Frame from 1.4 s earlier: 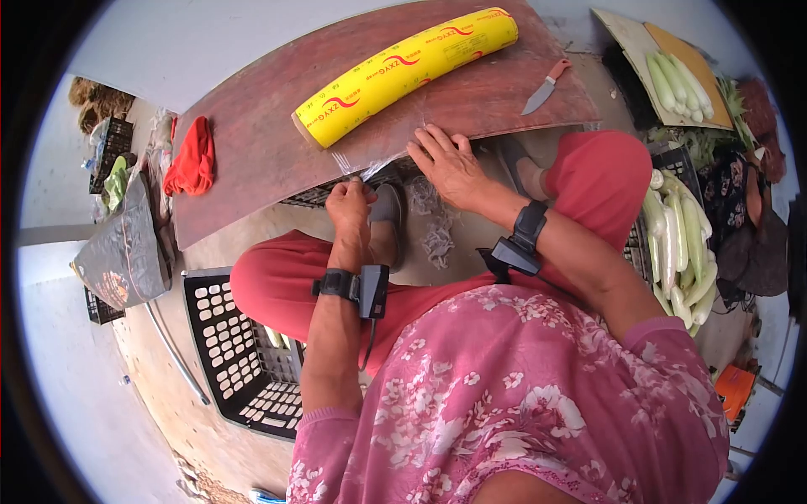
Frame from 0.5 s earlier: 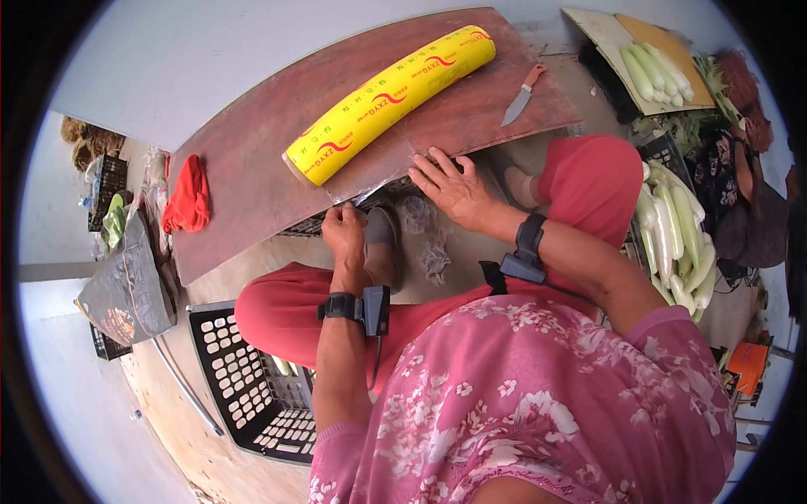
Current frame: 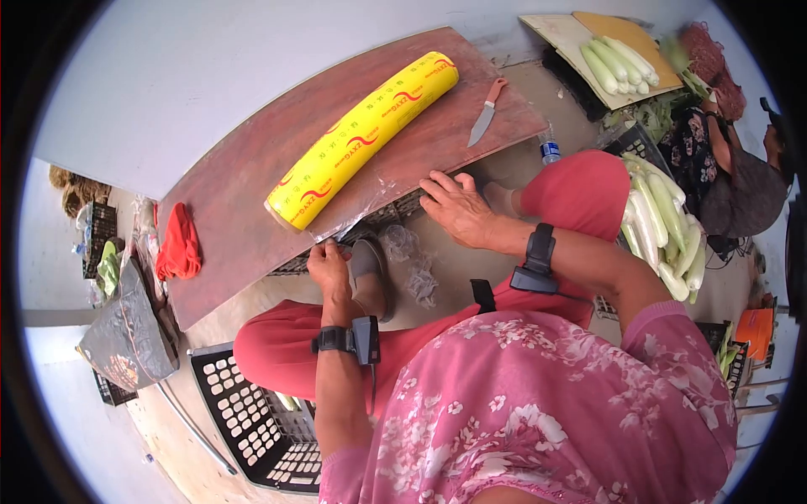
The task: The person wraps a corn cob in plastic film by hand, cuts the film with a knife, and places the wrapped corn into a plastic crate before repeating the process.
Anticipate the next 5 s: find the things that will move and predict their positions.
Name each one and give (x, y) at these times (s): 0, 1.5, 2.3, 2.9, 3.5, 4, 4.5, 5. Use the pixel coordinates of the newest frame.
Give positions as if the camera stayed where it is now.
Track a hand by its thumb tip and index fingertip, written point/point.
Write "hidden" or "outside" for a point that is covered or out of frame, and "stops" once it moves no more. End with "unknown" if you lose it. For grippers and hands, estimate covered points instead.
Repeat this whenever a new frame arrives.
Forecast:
pale green corn cob: (599, 71) (599, 71) (599, 71) (600, 70) (602, 37) (353, 228) (340, 214) (346, 206)
right hand: (446, 219)/(425, 199) (512, 82)/(509, 76) (603, 78)/(619, 75) (613, 70)/(627, 69) (610, 46)/(594, 44) (393, 221)/(358, 205) (373, 197)/(343, 182) (374, 193)/(347, 181)

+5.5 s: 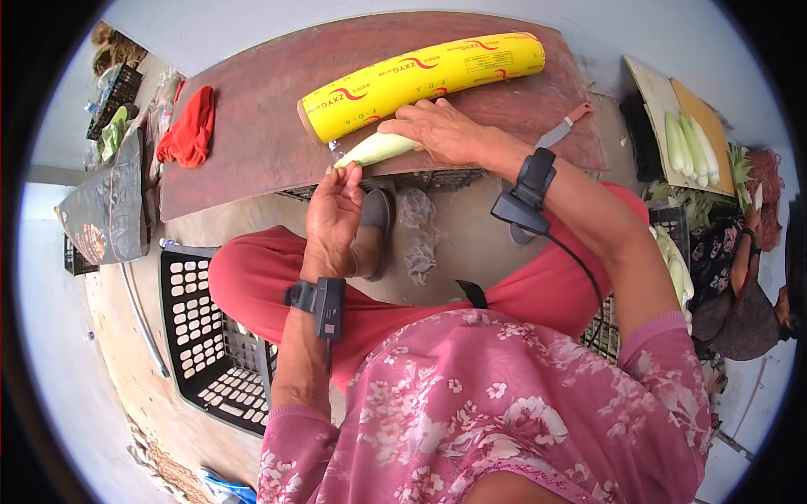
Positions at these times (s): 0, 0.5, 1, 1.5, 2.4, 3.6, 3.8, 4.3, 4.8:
pale green corn cob: (386, 147) (387, 140) (382, 143) (384, 142) (383, 143) (388, 138) (392, 136) (402, 127) (400, 130)
left hand: (331, 169)/(339, 169) (335, 156)/(337, 150) (340, 159)/(335, 142) (361, 171)/(355, 163) (339, 148)/(332, 153) (414, 157)/(378, 123) (415, 153)/(380, 127) stops
right hand: (423, 144)/(385, 129) (412, 156)/(385, 123) (410, 143)/(391, 127) (412, 145)/(385, 121) (413, 148)/(387, 123) (414, 144)/(389, 122) (419, 142)/(399, 114) (447, 120)/(448, 102) (429, 117)/(441, 113)

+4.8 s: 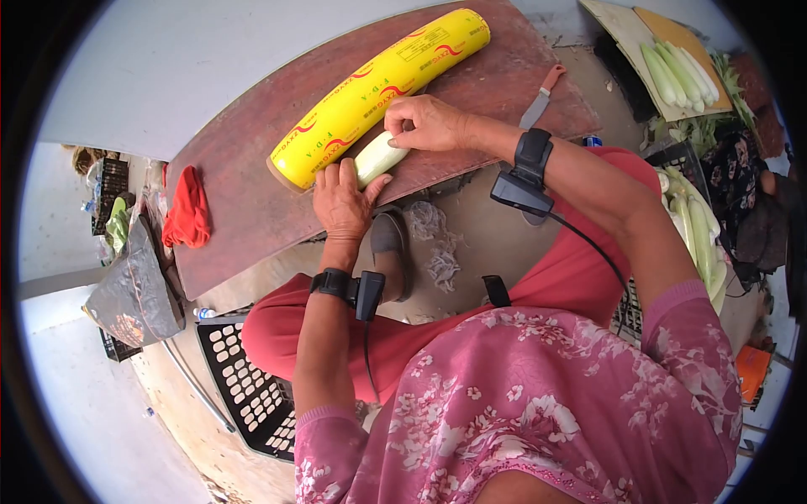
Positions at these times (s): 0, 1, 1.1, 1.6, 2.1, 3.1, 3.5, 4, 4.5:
pale green corn cob: (375, 160) (373, 158) (371, 162) (365, 162) (349, 170) (356, 160) (358, 162) (358, 164) (347, 172)
left hand: (389, 178)/(351, 165) (362, 159)/(354, 166) (360, 157)/(354, 165) (351, 154)/(345, 158) (286, 161)/(283, 160) (377, 173)/(340, 152) (380, 171)/(342, 159) (377, 180)/(339, 171) (357, 195)/(313, 190)
right hand: (395, 143)/(405, 134) (398, 130)/(391, 114) (391, 173)/(374, 153) (389, 169)/(366, 147) (383, 163)/(367, 145) (378, 163)/(363, 141) (385, 162)/(368, 140) stops

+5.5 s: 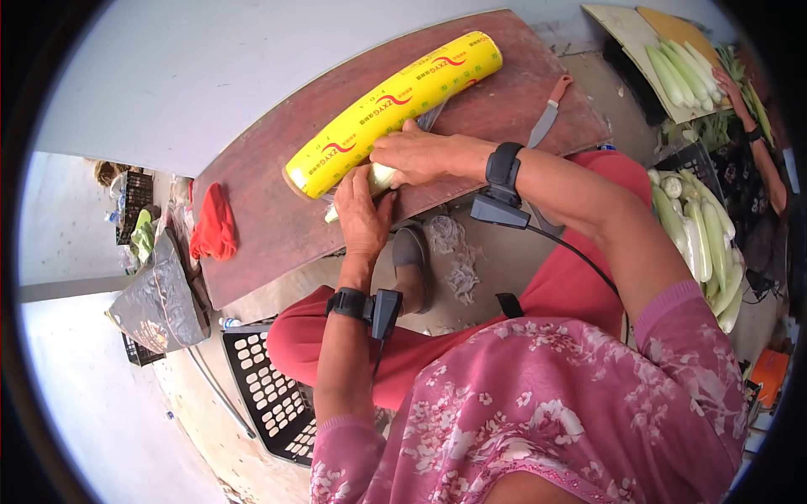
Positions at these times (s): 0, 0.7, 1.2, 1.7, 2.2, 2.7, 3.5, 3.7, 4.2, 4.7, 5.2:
knife with orange handle: (551, 110) (551, 110) (544, 121) (550, 108) (499, 76) (467, 57) (474, 58) (476, 59) (479, 63) (474, 67) (438, 144)
right hand: (397, 183)/(382, 165) (507, 88)/(512, 80) (546, 93)/(534, 87) (569, 103)/(565, 98) (480, 90)/(487, 98) (442, 70)/(452, 80) (459, 83)/(465, 75) (467, 85)/(470, 79) (479, 89)/(480, 83) (471, 87)/(479, 87) (476, 156)/(461, 140)

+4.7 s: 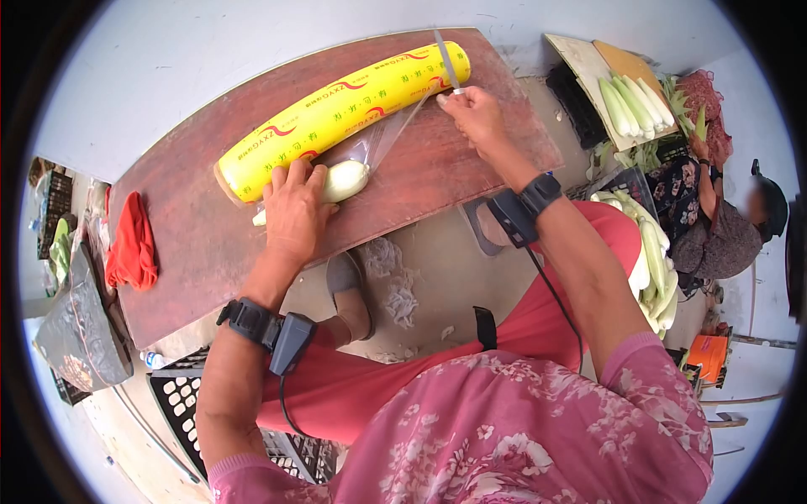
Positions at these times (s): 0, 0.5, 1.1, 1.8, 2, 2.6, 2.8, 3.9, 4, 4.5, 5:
knife with orange handle: (453, 81) (420, 162) (388, 144) (382, 160) (386, 176) (432, 217) (449, 211) (317, 203) (316, 204) (314, 187) (312, 198)
pale green corn cob: (323, 188) (322, 188) (322, 188) (320, 189) (319, 188) (320, 188) (320, 189) (308, 195) stops
left hand: (326, 209)/(324, 169) (326, 210)/(323, 170) (329, 209)/(324, 173) (330, 208)/(324, 174) (330, 207)/(323, 172) (330, 208)/(323, 172) (330, 207)/(323, 175) (331, 199)/(317, 170) (329, 203)/(315, 175) (307, 216)/(288, 199) (298, 221)/(279, 212)
right hand: (442, 101)/(449, 103) (458, 178)/(443, 159) (416, 136)/(416, 141) (408, 155)/(408, 156) (418, 169)/(417, 170) (466, 228)/(463, 225) (480, 211)/(471, 199) (353, 189)/(327, 168) (353, 190)/(327, 170) (349, 191)/(325, 168) (347, 193)/(322, 165)

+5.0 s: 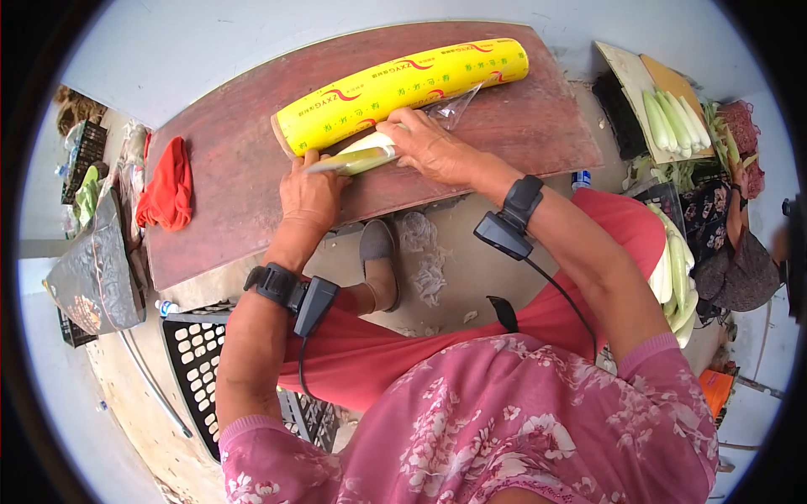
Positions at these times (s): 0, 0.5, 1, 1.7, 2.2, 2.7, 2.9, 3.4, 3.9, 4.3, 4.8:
knife with orange handle: (367, 156) (361, 152) (367, 151) (363, 139) (372, 92) (366, 62) (363, 58) (363, 112) (349, 132) (355, 138) (349, 140)
left hand: (346, 180)/(329, 168) (346, 182)/(324, 172) (332, 212)/(316, 208) (403, 174)/(375, 140) (398, 166)/(377, 132) (397, 167)/(379, 132) (396, 169)/(379, 133) stops
right hand: (400, 158)/(379, 128) (403, 151)/(383, 132) (404, 159)/(386, 139) (401, 157)/(378, 130) (395, 111)/(407, 105) (390, 85)/(400, 83) (388, 80)/(396, 77) (399, 113)/(385, 99) (378, 123)/(379, 118) (380, 128)/(384, 125) (374, 129)/(379, 129)

